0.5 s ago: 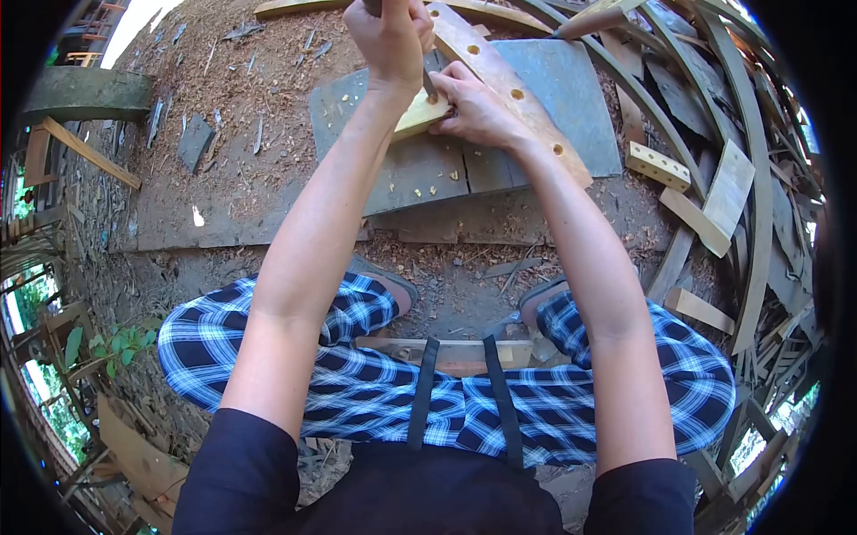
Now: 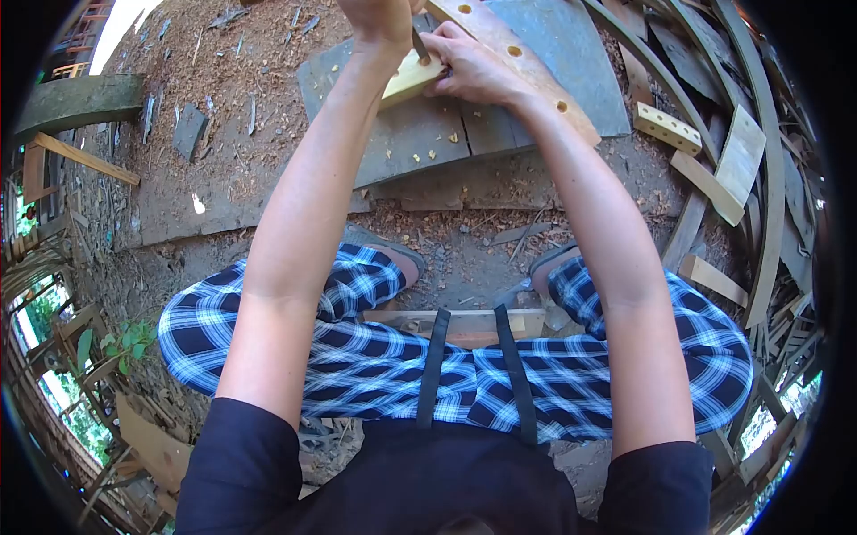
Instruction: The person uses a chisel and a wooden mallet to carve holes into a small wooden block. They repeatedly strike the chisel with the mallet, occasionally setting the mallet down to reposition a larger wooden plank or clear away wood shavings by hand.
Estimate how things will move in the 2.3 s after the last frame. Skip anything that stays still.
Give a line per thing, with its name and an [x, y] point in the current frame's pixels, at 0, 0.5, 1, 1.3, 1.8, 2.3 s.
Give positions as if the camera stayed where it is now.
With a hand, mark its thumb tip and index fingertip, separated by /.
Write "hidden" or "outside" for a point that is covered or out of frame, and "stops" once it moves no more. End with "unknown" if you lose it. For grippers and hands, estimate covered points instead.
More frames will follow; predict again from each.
chisel with wooden handle: [402, 19] [397, 29] [398, 17] outside outside outside
large wooden plank with holes: [503, 45] [503, 45] [503, 45] [503, 45] [488, 25] hidden
left hand: outside outside outside outside outside [544, 2]/outside
right hand: [430, 88]/[417, 53] [429, 88]/[408, 47] [428, 89]/[422, 55] [432, 89]/[410, 52] [490, 72]/[501, 18] unknown

